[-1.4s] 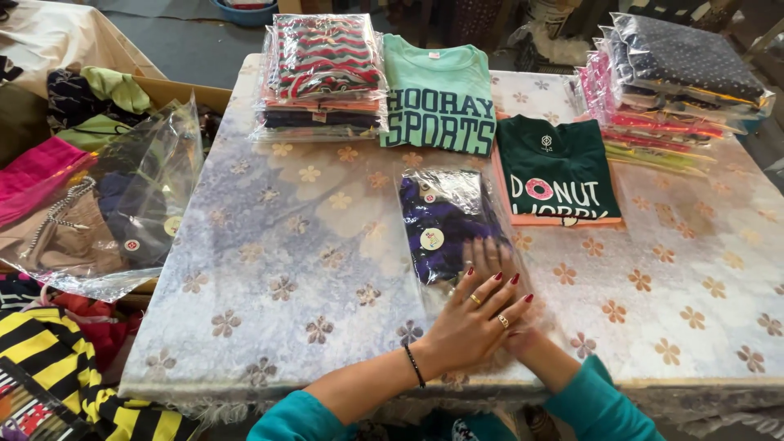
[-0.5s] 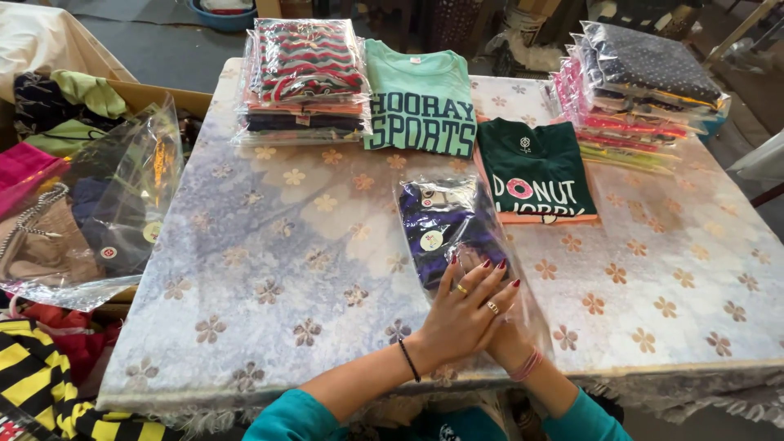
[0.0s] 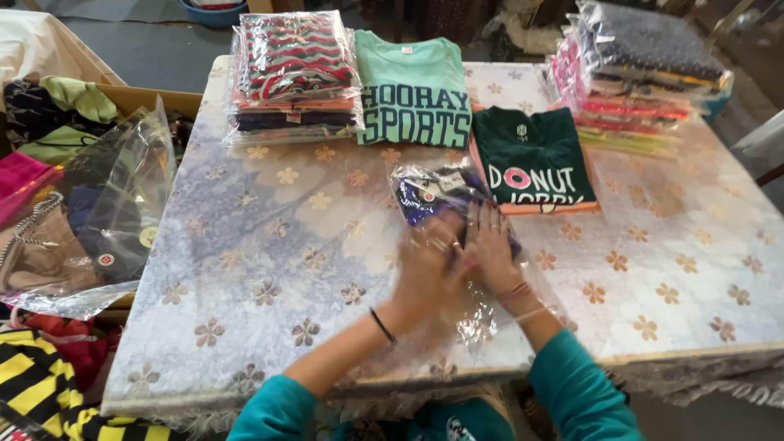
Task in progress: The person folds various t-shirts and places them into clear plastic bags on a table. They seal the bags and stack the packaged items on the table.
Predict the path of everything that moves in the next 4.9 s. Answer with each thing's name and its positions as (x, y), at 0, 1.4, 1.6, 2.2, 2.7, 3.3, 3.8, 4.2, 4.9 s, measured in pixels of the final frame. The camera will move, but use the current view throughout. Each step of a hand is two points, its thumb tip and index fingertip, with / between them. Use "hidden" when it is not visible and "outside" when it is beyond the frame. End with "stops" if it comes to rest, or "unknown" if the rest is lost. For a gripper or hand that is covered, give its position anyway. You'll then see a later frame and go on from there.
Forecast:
purple and black striped t-shirt: (451, 220) (433, 208) (425, 205) (431, 211) (428, 203) (426, 206) (452, 226) (456, 226) (471, 257)
clear plastic bag with stickers: (458, 240) (440, 217) (432, 213) (442, 225) (438, 223) (432, 221) (458, 245) (461, 245) (472, 236)
left hand: (470, 265)/(459, 229) (400, 227)/(362, 195) (395, 220)/(365, 193) (402, 220)/(372, 193) (455, 279)/(448, 222) (456, 310)/(478, 259) (448, 341)/(459, 287) (395, 279)/(418, 249) (393, 147)/(416, 147)
right hand: (454, 244)/(477, 206) (405, 201)/(405, 186) (386, 197)/(378, 176) (419, 225)/(398, 201) (410, 244)/(392, 217) (432, 240)/(434, 199) (477, 356)/(472, 308) (550, 278)/(550, 242) (561, 148)/(534, 154)

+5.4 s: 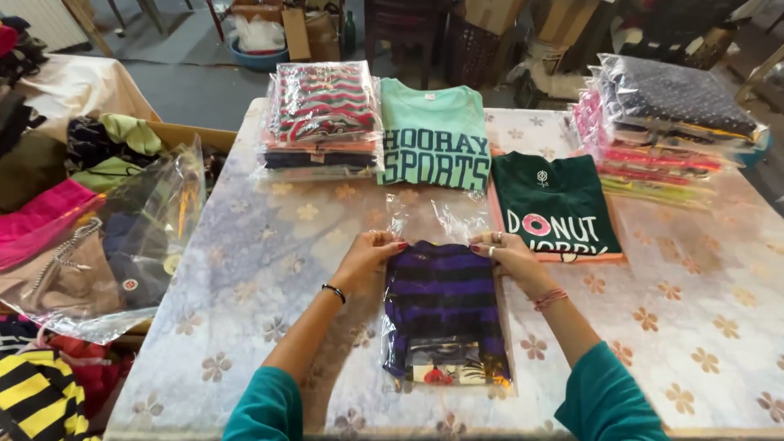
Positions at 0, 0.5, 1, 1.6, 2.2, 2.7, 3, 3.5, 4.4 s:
clear plastic bag with stickers: (443, 296) (438, 291) (437, 291) (447, 310) (449, 314) (450, 310) (445, 295) (450, 304) (451, 295)
left hand: (400, 240)/(400, 239) (390, 235)/(398, 237) (387, 240)/(394, 233) (384, 242)/(394, 236) (388, 241)/(398, 255) (417, 274)/(420, 265) (402, 256)/(408, 258) (408, 258)/(411, 252) (415, 264)/(418, 258)
right hand: (479, 246)/(472, 241) (481, 244)/(472, 237) (481, 243)/(471, 235) (484, 244)/(478, 239) (492, 241)/(486, 246) (479, 269)/(483, 223) (485, 256)/(478, 239) (486, 247)/(486, 251) (491, 247)/(486, 232)

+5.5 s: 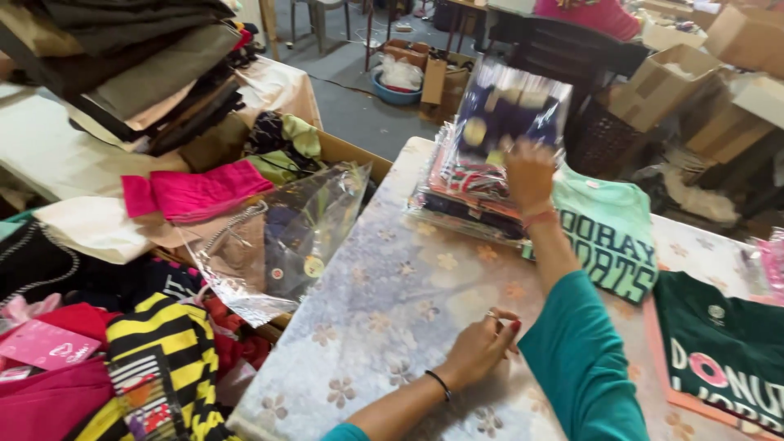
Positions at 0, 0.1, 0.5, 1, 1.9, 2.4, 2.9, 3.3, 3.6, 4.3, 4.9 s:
purple and black striped t-shirt: (512, 116) (493, 145) (489, 158) stops
clear plastic bag with stickers: (512, 116) (493, 145) (489, 158) stops
clear plastic bag with stickers: hidden hidden hidden (276, 245) (308, 213) (311, 230) (462, 324) (493, 349) (492, 352) (485, 341) (492, 353)
bunch of empty clear plastic bags: (282, 239) (282, 239) (282, 239) (282, 239) (288, 221) (296, 232) (319, 248) (324, 232) (278, 164) (292, 223) (282, 247)
left hand: (515, 326)/(512, 321) (513, 326)/(509, 317) (515, 329)/(509, 318) (330, 250)/(297, 241) (364, 252)/(358, 247) (400, 268)/(364, 271) outside/(555, 436) (415, 263)/(392, 245) (316, 205)/(292, 159) (316, 246)/(312, 246) (304, 265)/(288, 263)
right hand: (515, 152)/(513, 140) (493, 176)/(487, 160) (506, 275)/(496, 248) (560, 390)/(552, 364) (558, 393)/(549, 366) (559, 395)/(550, 368) (576, 387)/(584, 340) (605, 404)/(593, 374) (613, 407)/(598, 371) (597, 394)/(586, 358) (604, 406)/(592, 371)

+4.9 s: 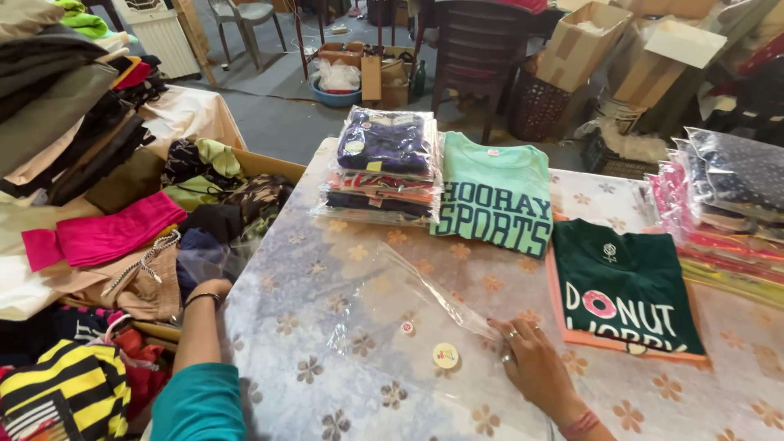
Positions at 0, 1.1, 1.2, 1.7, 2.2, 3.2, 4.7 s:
clear plastic bag with stickers: (404, 321) (412, 339) (416, 337) (425, 350) (420, 338) (410, 292) (419, 331)
bunch of empty clear plastic bags: (214, 260) (208, 278) stops
left hand: (244, 273)/(230, 274) (477, 345)/(460, 296) (475, 343)/(459, 294) (501, 404)/(490, 332) (478, 369)/(482, 322) (520, 394)/(518, 333) (483, 328)/(510, 335)
right hand: (507, 349)/(493, 320) (540, 348)/(540, 307) (538, 342)/(548, 305) (533, 339)/(547, 314) (537, 346)/(536, 323) (522, 251)/(534, 227) (651, 349)/(643, 322)

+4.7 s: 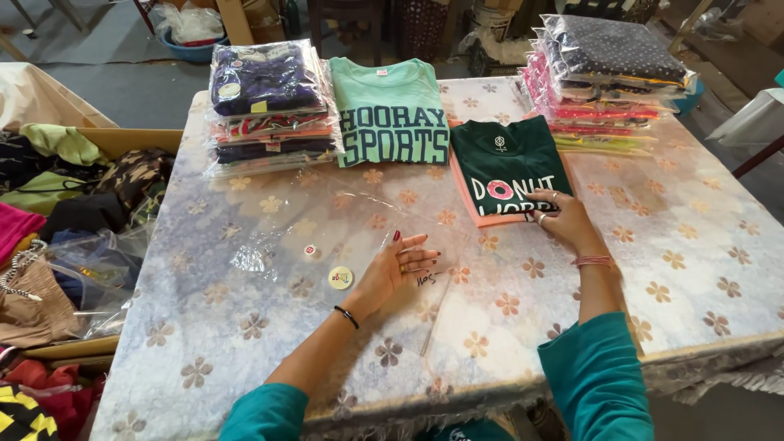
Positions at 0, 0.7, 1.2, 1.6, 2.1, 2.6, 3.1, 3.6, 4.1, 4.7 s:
clear plastic bag with stickers: (337, 255) (332, 257) (307, 254) (306, 255) (306, 255) (306, 255) (330, 253) (325, 251) stops
dark green donut t-shirt: (508, 168) (494, 182) (446, 261) (450, 265) (430, 250) (437, 237) (503, 183) (487, 195) (424, 280) (442, 252)
left hand: (400, 238)/(425, 237) (391, 233)/(418, 241) (389, 242)/(387, 239) (393, 235)/(399, 232) (394, 238)/(381, 231) (402, 258)/(382, 234) (420, 292)/(407, 270) (378, 235)/(380, 242) (355, 228)/(388, 233) (368, 238)/(385, 220)
right hand: (535, 214)/(526, 194) (488, 212)/(484, 207) (434, 346)/(423, 301) (434, 342)/(425, 294) (466, 273)/(449, 259) (459, 242)/(451, 228) (522, 188)/(517, 179) (505, 214)/(505, 207) (437, 279)/(411, 261) (459, 243)/(449, 231)

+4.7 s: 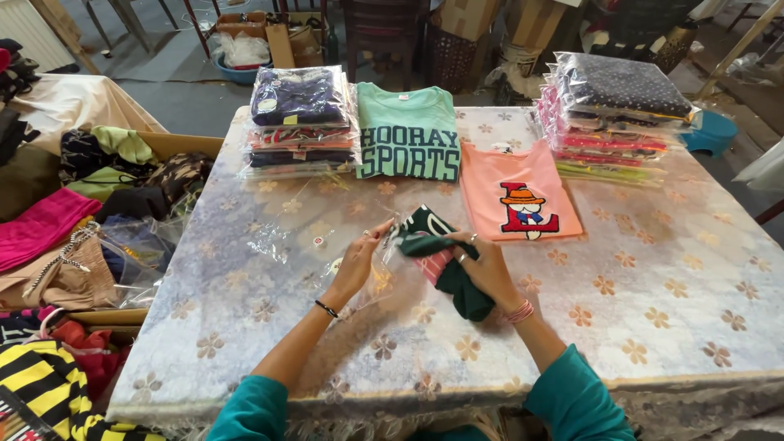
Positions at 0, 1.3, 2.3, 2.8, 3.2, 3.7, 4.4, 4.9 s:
clear plastic bag with stickers: (331, 247) (413, 214) (418, 231) (426, 244) (421, 232) (392, 245) (412, 251) (421, 240)
dark green donut t-shirt: (443, 260) (420, 242) (439, 270) (441, 272) (427, 255) (388, 250) (408, 257) (411, 235)
left hand: (374, 238)/(392, 224) (519, 290)/(535, 283) (434, 269)/(437, 259) (481, 295)/(447, 229) (480, 286)/(501, 255) (458, 328)/(475, 298) (450, 325)/(467, 294) (453, 329)/(467, 298)
right hand: (456, 249)/(448, 238) (463, 265)/(462, 247) (458, 253)/(450, 235) (451, 254)/(445, 231) (456, 265)/(465, 239) (410, 229)/(401, 206) (440, 245)/(430, 237) (449, 249)/(435, 221)

